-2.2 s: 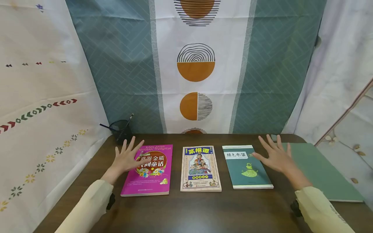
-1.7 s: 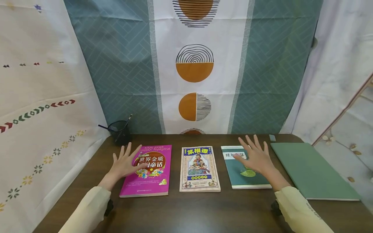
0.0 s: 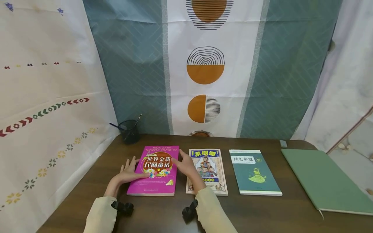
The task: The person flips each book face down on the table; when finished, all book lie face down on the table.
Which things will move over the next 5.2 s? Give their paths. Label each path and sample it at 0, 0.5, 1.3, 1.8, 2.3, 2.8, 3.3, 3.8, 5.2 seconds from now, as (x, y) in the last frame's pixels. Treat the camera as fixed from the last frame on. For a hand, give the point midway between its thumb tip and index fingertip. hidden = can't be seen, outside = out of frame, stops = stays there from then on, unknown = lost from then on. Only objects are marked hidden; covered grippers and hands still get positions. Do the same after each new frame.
magenta paperback book: (155, 170) (156, 169) (157, 166) (158, 162) (159, 159) (161, 156) (166, 150) (167, 149) (166, 154)
left hand: (142, 167) (140, 167) (142, 161) (143, 153) (147, 148) (152, 145) (161, 147) (163, 148) (157, 146)
right hand: (174, 153) (174, 158) (176, 158) (176, 157) (172, 155) (168, 146) (166, 133) (166, 133) (174, 131)

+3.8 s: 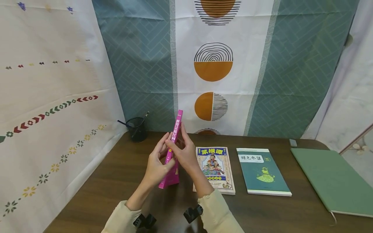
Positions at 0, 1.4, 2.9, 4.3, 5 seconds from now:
magenta paperback book: (174, 147) (174, 152) (165, 155) (159, 165) (158, 166)
left hand: (170, 146) (164, 144) (152, 144) (145, 157) (147, 152)
right hand: (174, 132) (181, 129) (185, 137) (176, 159) (179, 155)

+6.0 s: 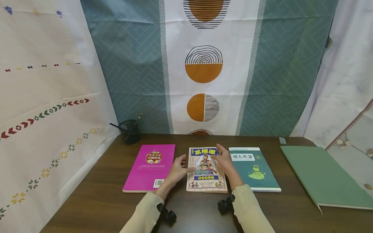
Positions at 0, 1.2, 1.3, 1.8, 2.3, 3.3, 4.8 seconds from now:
cream illustrated paperback book: (206, 168) (206, 167) (206, 167) (205, 163) (203, 159) (202, 152) (197, 149)
left hand: (188, 162) (191, 167) (190, 166) (191, 161) (193, 157) (196, 154) (197, 152)
right hand: (213, 150) (216, 153) (216, 153) (215, 152) (209, 146) (202, 131) (210, 129)

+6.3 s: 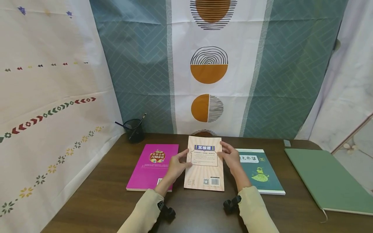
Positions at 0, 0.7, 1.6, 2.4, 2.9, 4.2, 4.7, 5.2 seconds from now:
teal paperback book with white trim: (258, 171) (258, 171) (258, 171) (258, 171) (258, 171) (256, 169) (257, 167) (258, 162)
left hand: (188, 157) (189, 162) (189, 164) (210, 161) (238, 167) (243, 173) (243, 170) (245, 166)
right hand: (218, 147) (216, 153) (216, 156) (236, 149) (259, 151) (266, 156) (266, 156) (256, 151)

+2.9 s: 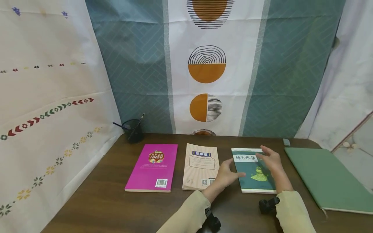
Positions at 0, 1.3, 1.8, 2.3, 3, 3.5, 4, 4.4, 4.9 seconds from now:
teal paperback book with white trim: (255, 170) (254, 168) (255, 167) (257, 162) (253, 158) (252, 153) (249, 150) (252, 150) (253, 151)
left hand: (237, 166) (242, 172) (242, 169) (244, 165) (245, 163) (251, 165) (244, 159) (238, 156) (237, 159)
right hand: (258, 150) (265, 155) (265, 155) (255, 150) (245, 137) (253, 134) (261, 131) (269, 129) (269, 132)

